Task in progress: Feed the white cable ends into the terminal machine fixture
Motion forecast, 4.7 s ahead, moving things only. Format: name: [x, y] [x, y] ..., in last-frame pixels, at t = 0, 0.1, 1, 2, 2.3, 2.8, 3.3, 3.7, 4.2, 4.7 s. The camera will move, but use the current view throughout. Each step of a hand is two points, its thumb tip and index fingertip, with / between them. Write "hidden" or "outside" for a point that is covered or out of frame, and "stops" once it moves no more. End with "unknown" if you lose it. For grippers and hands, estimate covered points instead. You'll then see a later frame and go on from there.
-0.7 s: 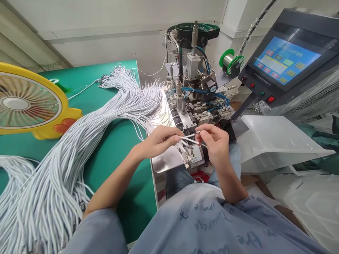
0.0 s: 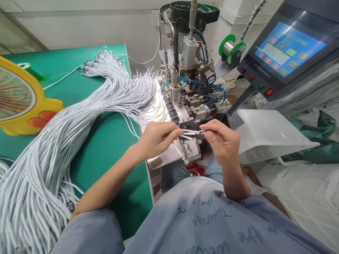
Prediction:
left hand: [182, 131]/[175, 140] [184, 135]/[177, 142] [184, 137]/[174, 144] [179, 127]/[167, 139] [184, 130]/[176, 139] [187, 138]/[177, 146] [184, 135]/[169, 144] [185, 133]/[170, 143] [186, 134]/[180, 139] [184, 131]/[178, 138]
right hand: [204, 133]/[199, 132] [206, 130]/[201, 127] [205, 126]/[203, 123] [208, 124]/[197, 126] [199, 135]/[195, 135] [198, 130]/[195, 131] [198, 130]/[194, 130] [201, 129]/[196, 130] [201, 131]/[200, 126] [201, 128]/[196, 123]

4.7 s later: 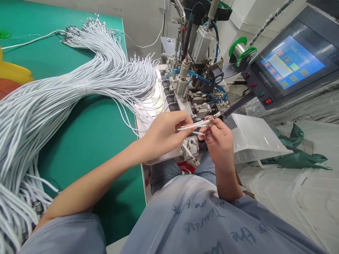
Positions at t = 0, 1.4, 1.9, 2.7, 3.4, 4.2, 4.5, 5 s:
small bunch of white cables: [192, 127] [188, 126] [188, 124] [184, 119] [183, 118] [136, 94] [122, 36] [140, 39]
left hand: [195, 127]/[187, 134] [190, 119]/[185, 131] [190, 121]/[185, 131] [190, 114]/[181, 126] [187, 115]/[174, 127] [151, 79]/[148, 107] outside/[140, 47] [148, 22]/[146, 46]
right hand: [212, 127]/[206, 121] [201, 141]/[197, 125] [201, 144]/[204, 127] [199, 136]/[192, 144] [198, 139]/[191, 147] [181, 141]/[174, 147] [174, 149]/[170, 153] [175, 149]/[170, 153]

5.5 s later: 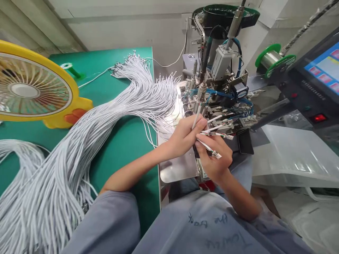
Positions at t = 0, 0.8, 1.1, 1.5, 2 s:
small bunch of white cables: [200, 130] [202, 131] [204, 131] [199, 127] [167, 82]
left hand: [208, 120]/[201, 134] [207, 116]/[202, 131] [207, 119]/[203, 132] [201, 116]/[198, 129] [176, 69]/[168, 70]
right hand: [197, 143]/[192, 137] [209, 140]/[211, 140] [207, 143]/[210, 143] [208, 148]/[208, 147] [201, 166]/[194, 167]

